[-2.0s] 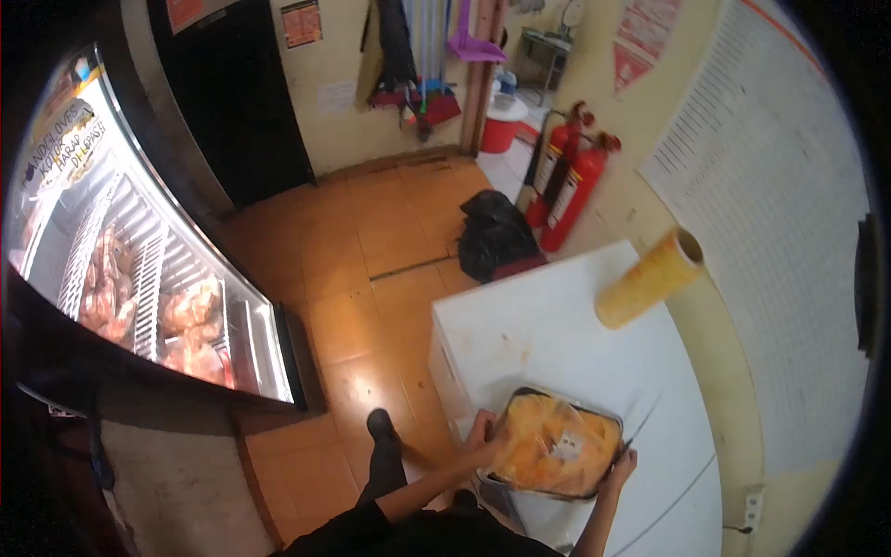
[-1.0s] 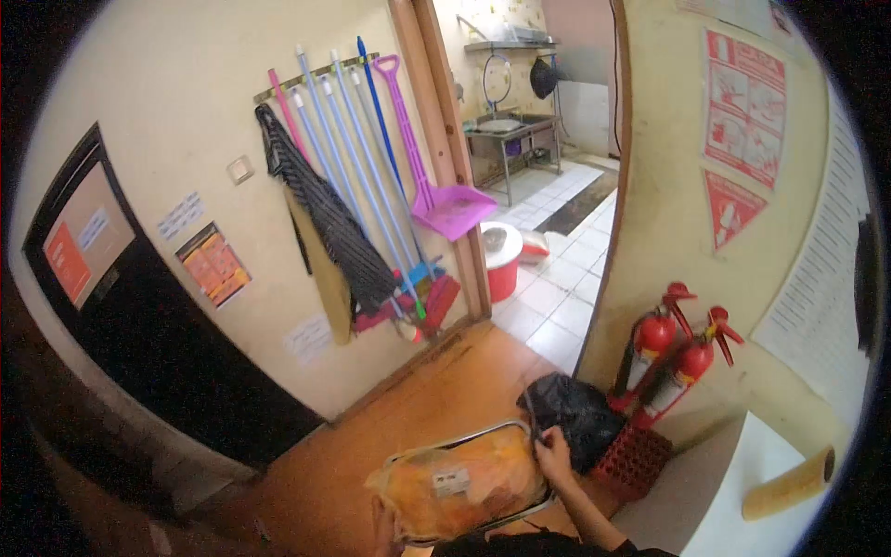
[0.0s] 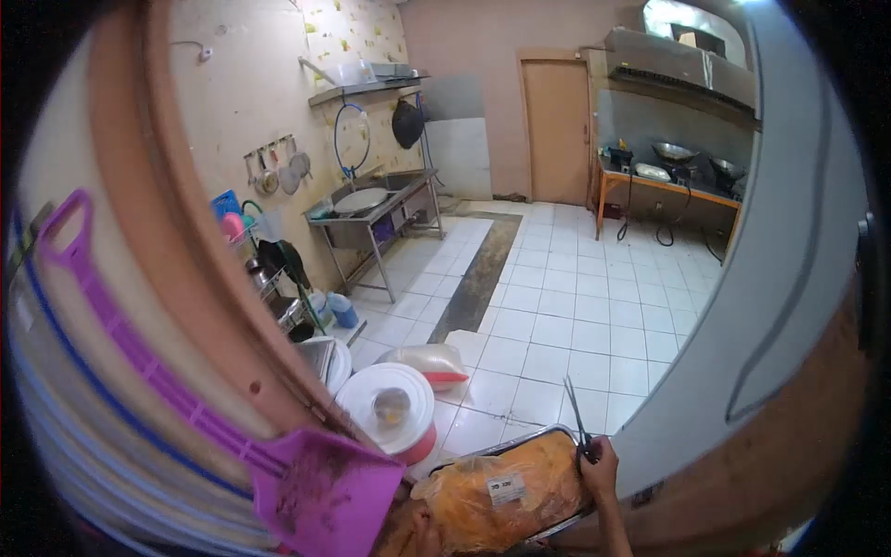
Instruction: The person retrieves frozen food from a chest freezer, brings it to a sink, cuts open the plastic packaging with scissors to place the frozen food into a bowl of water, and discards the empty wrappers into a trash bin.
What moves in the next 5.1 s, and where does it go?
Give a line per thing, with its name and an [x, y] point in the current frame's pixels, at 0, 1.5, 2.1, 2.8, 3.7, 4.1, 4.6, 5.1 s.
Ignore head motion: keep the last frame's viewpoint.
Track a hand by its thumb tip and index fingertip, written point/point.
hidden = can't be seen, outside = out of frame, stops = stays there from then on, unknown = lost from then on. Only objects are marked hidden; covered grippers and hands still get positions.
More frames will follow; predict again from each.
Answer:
rectangular metal tray: [507, 493] [469, 222] [449, 192] [434, 178] [428, 170] stops
clear plastic bag of orange frozen food: [498, 494] [464, 212] [446, 184] [431, 170] [427, 166] stops
black-handled scissors: [581, 426] [489, 197] [467, 173] [435, 159] [438, 154] [445, 165] [439, 166] [436, 163]
left hand: [431, 511]/[432, 506] [441, 220]/[440, 222] [428, 189]/[427, 192] [426, 176]/[426, 181] [430, 166]/[431, 174] [431, 169]/[433, 170] [433, 167]/[435, 168] [437, 164]/[439, 165]
right hand: [576, 450]/[591, 447] [489, 200]/[490, 200] [465, 175]/[466, 175] [436, 160]/[436, 160] [435, 153]/[438, 156] [447, 162]/[452, 165] [439, 164]/[442, 169] [435, 161]/[435, 167]

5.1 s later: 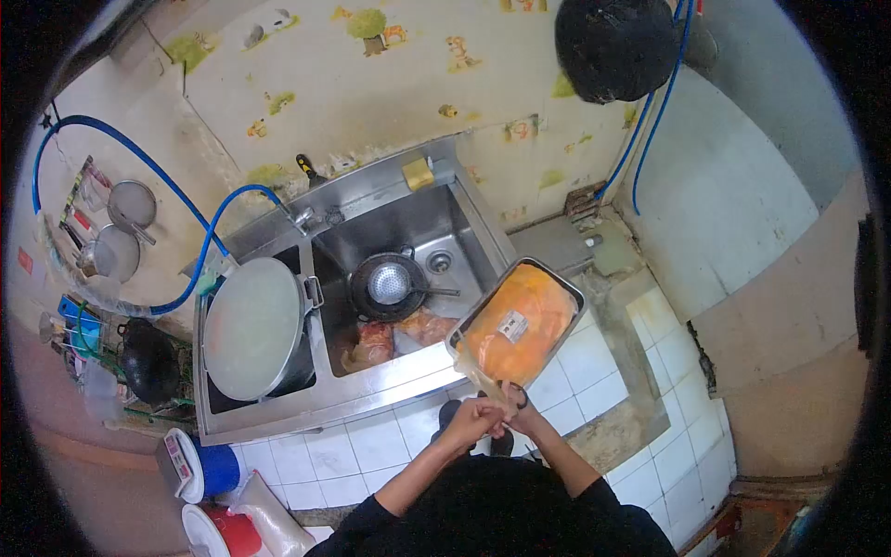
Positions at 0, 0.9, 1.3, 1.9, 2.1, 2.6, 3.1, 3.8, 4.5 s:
clear plastic bag of orange frozen food: [514, 329] [507, 328] [505, 332] [510, 334] [504, 338] [502, 335] [441, 322] [275, 303] [282, 307]
black-handled scissors: [508, 391] [471, 360] [563, 284] [546, 271] [544, 278] [557, 285] [515, 269] [313, 271] [327, 263]
left hand: [499, 411]/[505, 414] [437, 406]/[440, 408] [435, 395]/[427, 385] [475, 373]/[486, 377] [469, 369]/[477, 369] [469, 350]/[481, 349] [389, 349]/[394, 347] [240, 313]/[252, 305] [241, 326]/[250, 324]
right hand: [513, 381]/[485, 405] [476, 350]/[465, 375] [557, 293]/[569, 287] [537, 284]/[561, 279] [531, 288]/[553, 283] [535, 290]/[537, 292] [498, 265]/[493, 269] [303, 272]/[308, 276] [309, 281]/[319, 282]

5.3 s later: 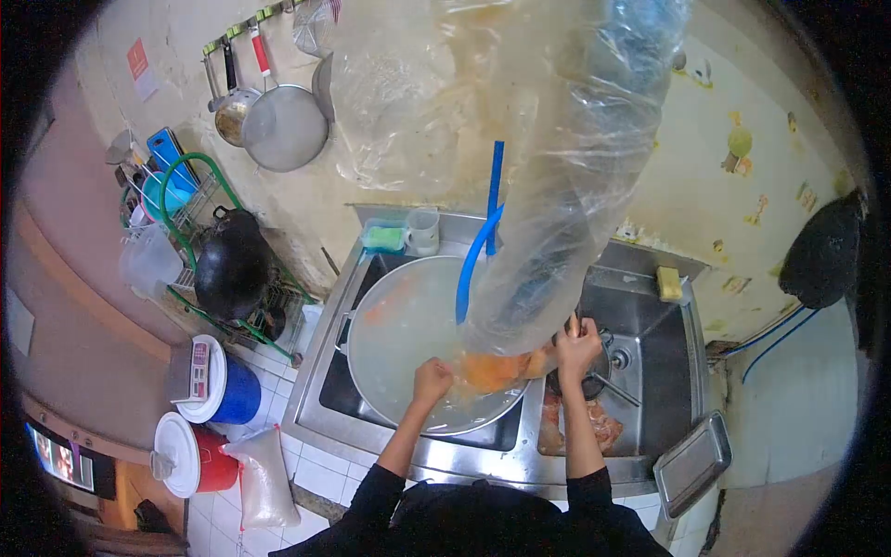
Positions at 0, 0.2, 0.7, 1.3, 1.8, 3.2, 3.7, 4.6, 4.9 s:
clear plastic bag of orange frozen food: [501, 368] [496, 369] [502, 344] [496, 342] [493, 333] [551, 346] [545, 381] [581, 375] [601, 438]
black-handled scissors: [578, 322] [569, 316] [530, 298] [527, 296] [533, 287] [618, 356] [583, 353] [698, 474] [698, 492]
left hand: [451, 369]/[444, 369] [456, 358]/[450, 356] [515, 272]/[520, 268] [482, 269]/[484, 268] [477, 271]/[479, 254] [534, 363]/[535, 354] [547, 361]/[557, 367] [589, 390]/[587, 385] [654, 434]/[652, 422]
right hand: [564, 322]/[575, 334] [550, 304]/[560, 313] [523, 310]/[531, 307] [526, 314]/[540, 315] [533, 308]/[539, 298] [592, 354]/[599, 357] [567, 356]/[566, 352] [683, 476]/[686, 474] [678, 483]/[682, 480]

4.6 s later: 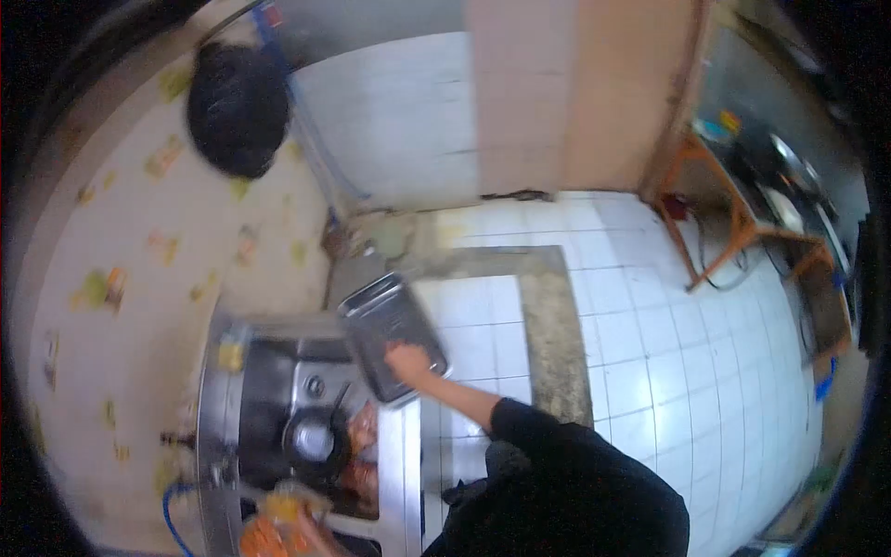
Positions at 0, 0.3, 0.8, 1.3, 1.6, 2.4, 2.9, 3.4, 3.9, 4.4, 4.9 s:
clear plastic bag of orange frozen food: [290, 505] [336, 500] [442, 474] [567, 418] [727, 453] [816, 459] hidden hidden hidden hidden hidden
black-handled scissors: [394, 344] [408, 353] [415, 367] hidden hidden hidden hidden hidden hidden hidden hidden
left hand: [301, 499]/[302, 492] [324, 452]/[317, 447] [392, 423]/[380, 413] [586, 433]/[577, 416] [717, 469]/[718, 455] [816, 457]/[814, 440] unknown
right hand: [398, 359]/[397, 354] [395, 385]/[394, 377] [551, 471]/[552, 472] [607, 508]/[633, 465] [709, 491]/[737, 472] [812, 459]/[813, 458] unknown

